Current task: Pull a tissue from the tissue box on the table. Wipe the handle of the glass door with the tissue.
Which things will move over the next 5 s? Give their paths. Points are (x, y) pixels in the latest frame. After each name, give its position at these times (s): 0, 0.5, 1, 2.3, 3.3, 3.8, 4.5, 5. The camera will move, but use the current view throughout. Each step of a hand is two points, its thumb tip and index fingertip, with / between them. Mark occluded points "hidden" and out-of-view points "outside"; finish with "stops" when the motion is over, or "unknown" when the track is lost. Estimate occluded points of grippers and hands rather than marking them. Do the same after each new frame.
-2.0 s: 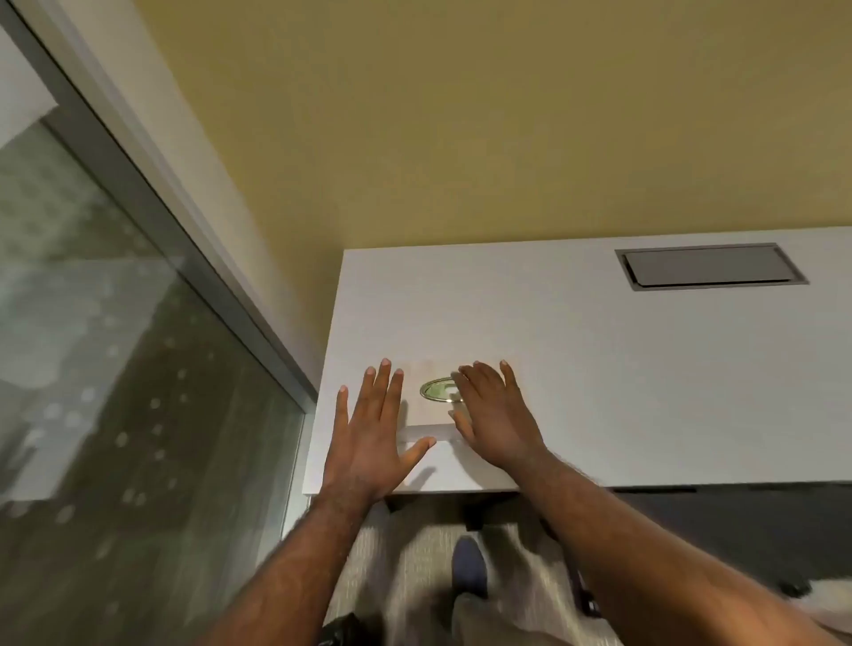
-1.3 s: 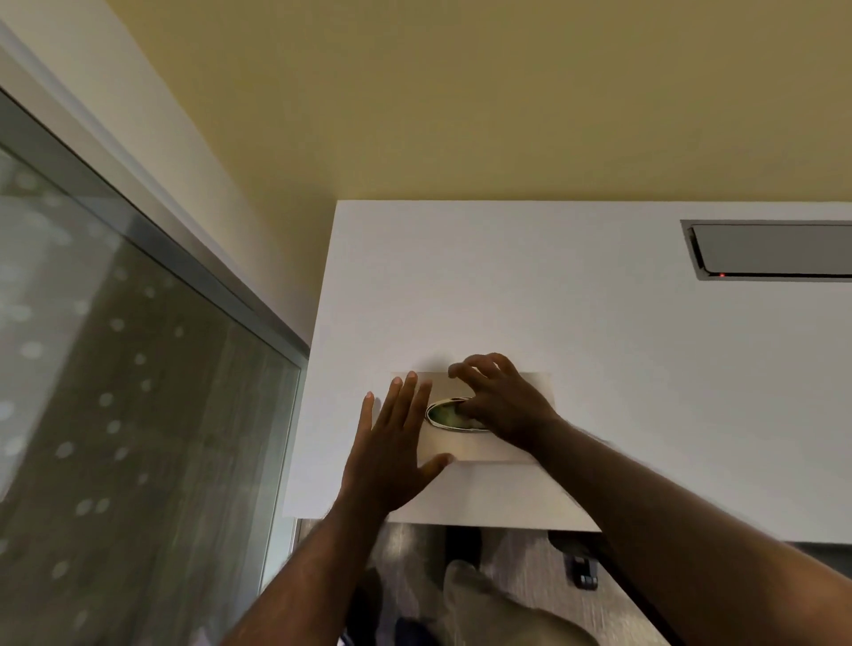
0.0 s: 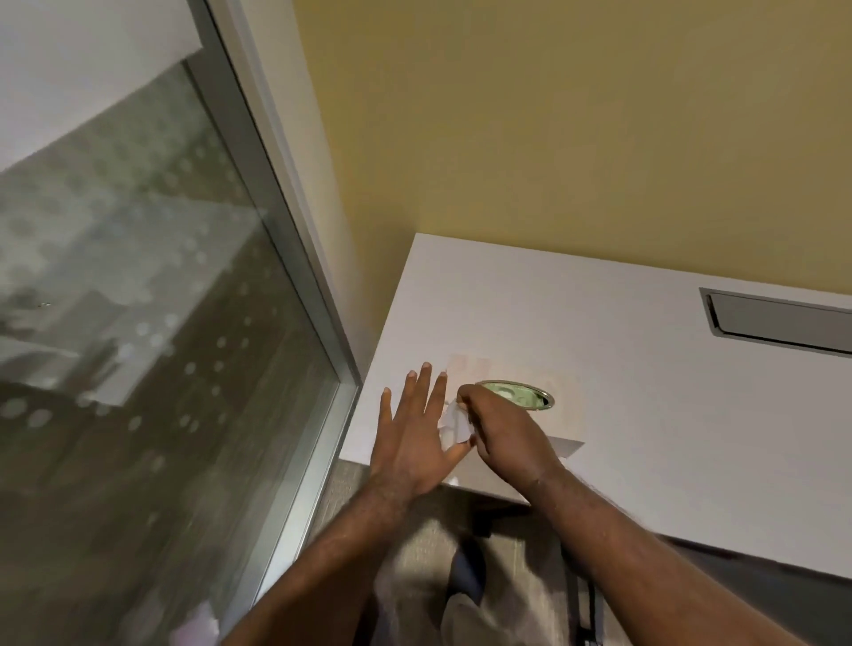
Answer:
white paper tissue: (455, 424) (323, 583) outside hidden hidden hidden hidden hidden
left hand: (478, 427)/(442, 365) (334, 582)/(319, 522) outside unknown
right hand: (470, 415)/(455, 399) (349, 640)/(323, 586) outside unknown

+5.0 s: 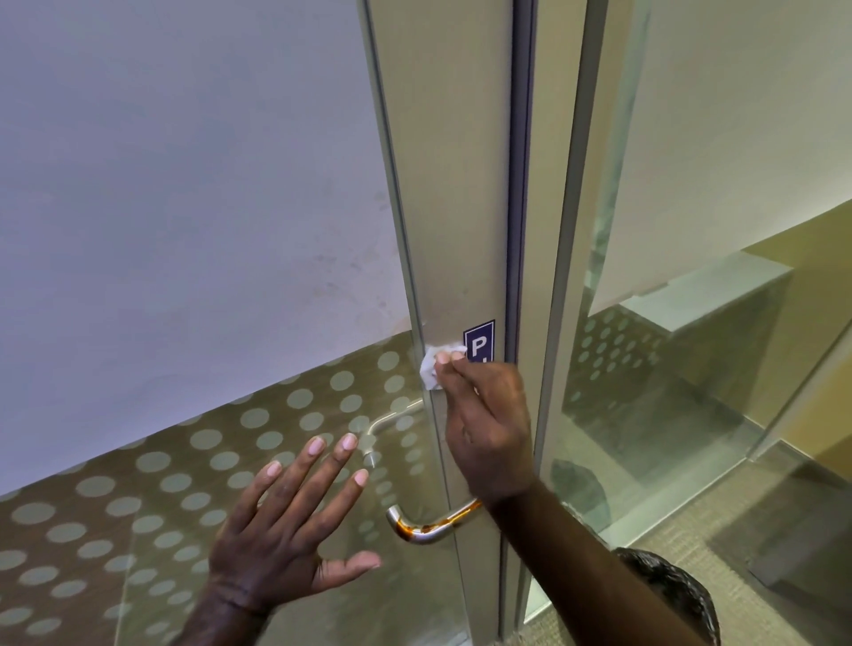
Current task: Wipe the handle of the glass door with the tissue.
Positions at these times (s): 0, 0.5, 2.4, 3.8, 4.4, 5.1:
white paper tissue: (441, 365) (436, 347) (495, 476) (474, 500) (486, 487) (464, 505)
left hand: (384, 546)/(358, 461) (384, 545)/(357, 458) (384, 529)/(358, 450) (383, 522)/(358, 449) stops
right hand: (452, 373)/(453, 349) (452, 361)/(448, 340) (573, 542)/(487, 505) (472, 513)/(461, 483) (505, 483)/(481, 461) (489, 514)/(453, 490)

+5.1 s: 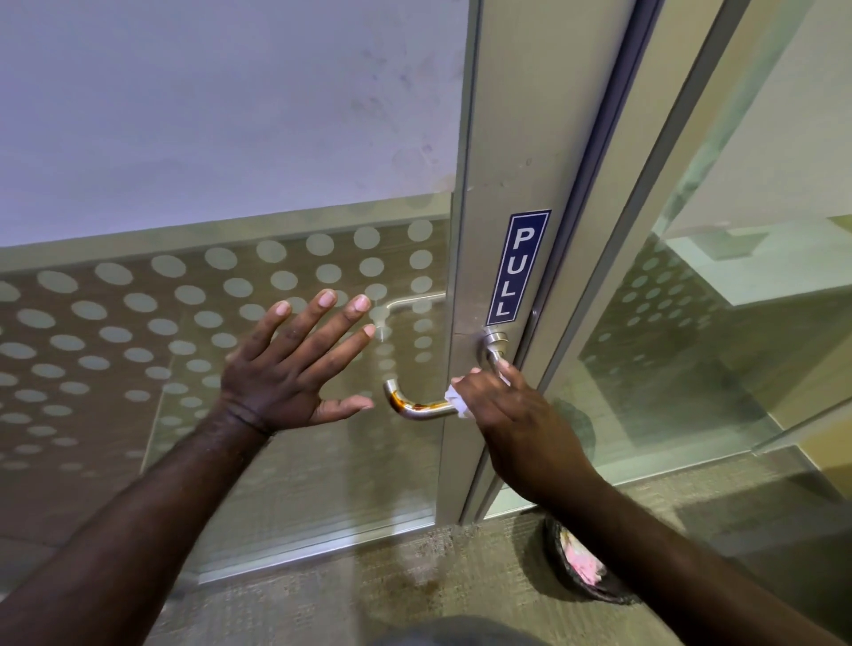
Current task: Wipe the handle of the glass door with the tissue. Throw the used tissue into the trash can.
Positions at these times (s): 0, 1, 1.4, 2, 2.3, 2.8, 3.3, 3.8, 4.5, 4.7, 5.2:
white paper tissue: (459, 398) hidden hidden hidden (382, 382) (390, 384) (418, 403) (503, 383) (354, 444) (417, 476) (636, 481)
left hand: (376, 388)/(367, 312) (361, 375)/(368, 310) (357, 373)/(367, 309) (358, 375)/(366, 309) (359, 375)/(365, 308) (360, 378)/(362, 308) (369, 386)/(362, 310) (369, 387)/(362, 310) (367, 391)/(362, 313) (367, 389)/(363, 311) (604, 553)/(621, 499)
right hand: (481, 413)/(453, 382) (388, 405)/(387, 381) (382, 387)/(382, 392) (386, 402)/(383, 390) (382, 383)/(388, 396) (388, 399)/(387, 388) (438, 421)/(423, 392) (518, 400)/(509, 375) (352, 444)/(351, 454) (415, 477)/(409, 492) (642, 498)/(652, 480)

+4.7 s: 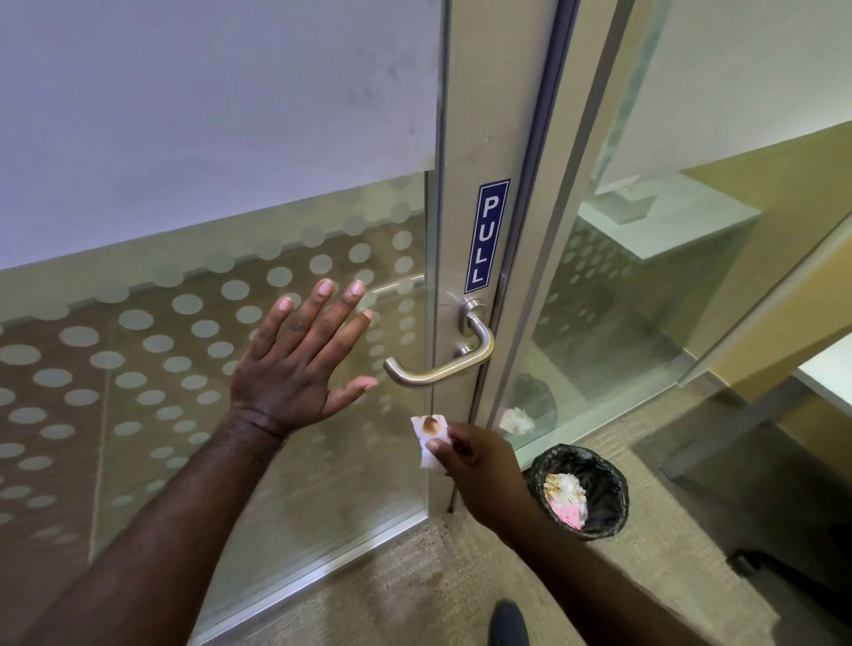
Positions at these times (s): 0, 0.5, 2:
white paper tissue: (431, 440) (608, 403) (630, 426)
left hand: (376, 365)/(360, 294) (600, 461)/(603, 415) (645, 339)/(651, 283)
right hand: (430, 440)/(428, 455) (616, 416)/(620, 399) (661, 479)/(647, 452)

